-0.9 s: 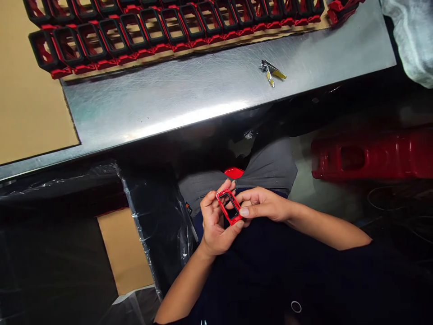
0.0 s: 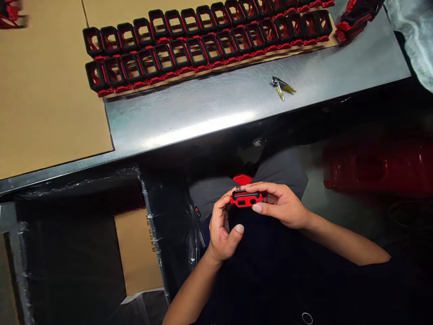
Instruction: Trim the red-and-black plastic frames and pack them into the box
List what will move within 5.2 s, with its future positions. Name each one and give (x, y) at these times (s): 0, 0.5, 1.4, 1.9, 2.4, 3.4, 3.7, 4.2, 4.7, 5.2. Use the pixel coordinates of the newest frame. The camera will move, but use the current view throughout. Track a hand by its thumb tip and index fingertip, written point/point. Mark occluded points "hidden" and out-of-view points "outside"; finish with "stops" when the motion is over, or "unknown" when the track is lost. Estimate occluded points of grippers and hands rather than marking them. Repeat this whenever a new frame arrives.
red-and-black plastic frame: (246, 199) (211, 214) hidden hidden hidden hidden hidden hidden hidden hidden
red-and-black plastic frame: hidden hidden hidden (351, 25) (351, 37) (255, 204) (257, 201) (256, 204) (251, 205) (249, 205)
red-and-black plastic frame: hidden hidden hidden (340, 34) (339, 44) (242, 201) (237, 209) (242, 216) (237, 217) (233, 215)
left hand: (242, 228)/(232, 198) (205, 226)/(200, 205) (154, 194)/(147, 190) unknown
right hand: (252, 208)/(244, 191) (237, 219)/(221, 191) (241, 192)/(238, 183) (359, 51)/(382, 11) (339, 55)/(343, 40) (250, 212)/(241, 188) (251, 225)/(245, 183) (249, 225)/(244, 184) (268, 191)/(257, 198) (254, 201)/(260, 213)

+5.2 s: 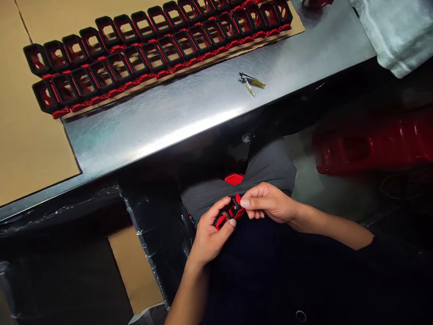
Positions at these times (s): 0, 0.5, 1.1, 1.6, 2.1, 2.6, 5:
left hand: (234, 220)/(229, 199) (239, 219)/(234, 222) (237, 218)/(233, 221) (233, 219)/(220, 191) (244, 219)/(219, 191) (240, 215)/(207, 195) unknown
right hand: (238, 204)/(247, 214) (235, 196)/(246, 213) (235, 197)/(246, 212) (237, 223)/(240, 222) (238, 219)/(237, 223) (240, 217)/(232, 197) unknown

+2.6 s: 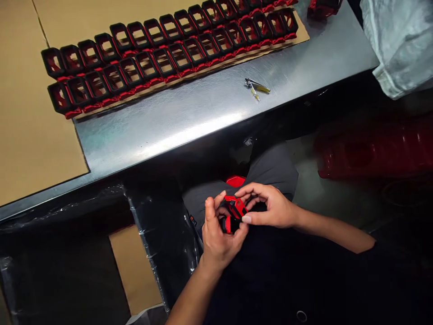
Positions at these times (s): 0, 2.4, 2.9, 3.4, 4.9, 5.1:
red-and-black plastic frame: (235, 208) hidden hidden (249, 198) (239, 197) (236, 200)

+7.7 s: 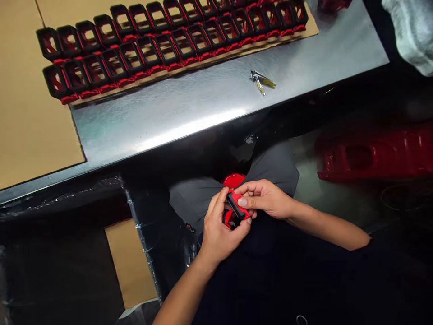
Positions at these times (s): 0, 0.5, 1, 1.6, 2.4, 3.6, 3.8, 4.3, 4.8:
red-and-black plastic frame: (237, 206) (223, 198) (243, 207) (246, 208) (240, 208) (220, 217) (229, 218) (230, 223) (233, 218)
red-and-black plastic frame: (230, 219) (214, 211) (231, 221) (234, 221) (228, 219) (215, 231) (222, 231) (222, 234) (226, 229)
metal nail clipper with yellowish handles: (261, 81) (261, 81) (263, 216) (265, 210) (258, 210) (260, 77) stops
left hand: (243, 216)/(229, 187) (230, 206)/(212, 185) (248, 220)/(235, 187) (252, 222)/(239, 188) (248, 223)/(232, 188) (239, 224)/(206, 204) (239, 221)/(212, 209) (247, 231)/(217, 208) (248, 229)/(222, 202)
right hand: (238, 202)/(233, 200) (256, 92)/(266, 77) (264, 222)/(257, 209) (260, 224)/(259, 223) (257, 222)/(253, 223) (245, 176)/(238, 172) (237, 218)/(228, 211) (241, 181)/(242, 193) (241, 217)/(235, 214)

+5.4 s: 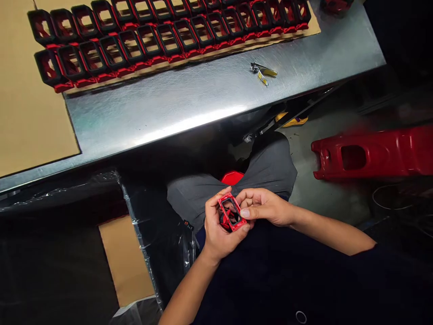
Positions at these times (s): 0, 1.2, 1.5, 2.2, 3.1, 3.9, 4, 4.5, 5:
red-and-black plastic frame: (232, 211) (138, 221) (164, 205) hidden hidden hidden hidden hidden hidden
red-and-black plastic frame: (225, 221) hidden hidden (115, 234) (234, 205) (235, 209) (234, 209) (236, 211) (238, 207)
left hand: (250, 226)/(225, 195) (139, 225)/(138, 226) (172, 211)/(168, 209) (107, 222)/(115, 215) (235, 227)/(230, 180) (243, 228)/(231, 185) (243, 228)/(232, 186) (243, 227)/(231, 184) (238, 222)/(232, 185)
right hand: (239, 216)/(234, 209) (226, 186)/(219, 183) (235, 177)/(235, 169) unknown

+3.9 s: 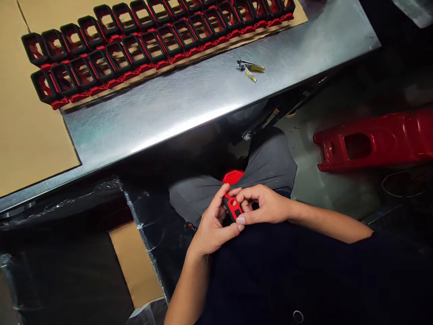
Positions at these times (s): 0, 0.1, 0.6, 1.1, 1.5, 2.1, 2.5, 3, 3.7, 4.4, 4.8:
red-and-black plastic frame: (233, 208) (232, 208) (234, 210) (236, 206) (230, 200) (229, 206) (233, 205) (235, 214) (237, 209) (236, 209) (234, 205)
left hand: (243, 226)/(229, 184) (243, 226)/(229, 185) (243, 225)/(229, 183) (239, 221)/(230, 184) (235, 215)/(219, 185) (238, 214)/(217, 188) (240, 212)/(207, 197) (240, 214)/(215, 227) (249, 220)/(205, 214) (245, 220)/(206, 215) (250, 217)/(202, 201)
right hand: (237, 222)/(240, 216) (233, 208)/(244, 215) (237, 201)/(244, 211) (237, 195)/(245, 211) (238, 215)/(236, 214) (239, 215)/(235, 217) (240, 214)/(231, 200) (241, 221)/(234, 211) (244, 209)/(232, 201) (242, 210)/(228, 198) (238, 199)/(225, 197)

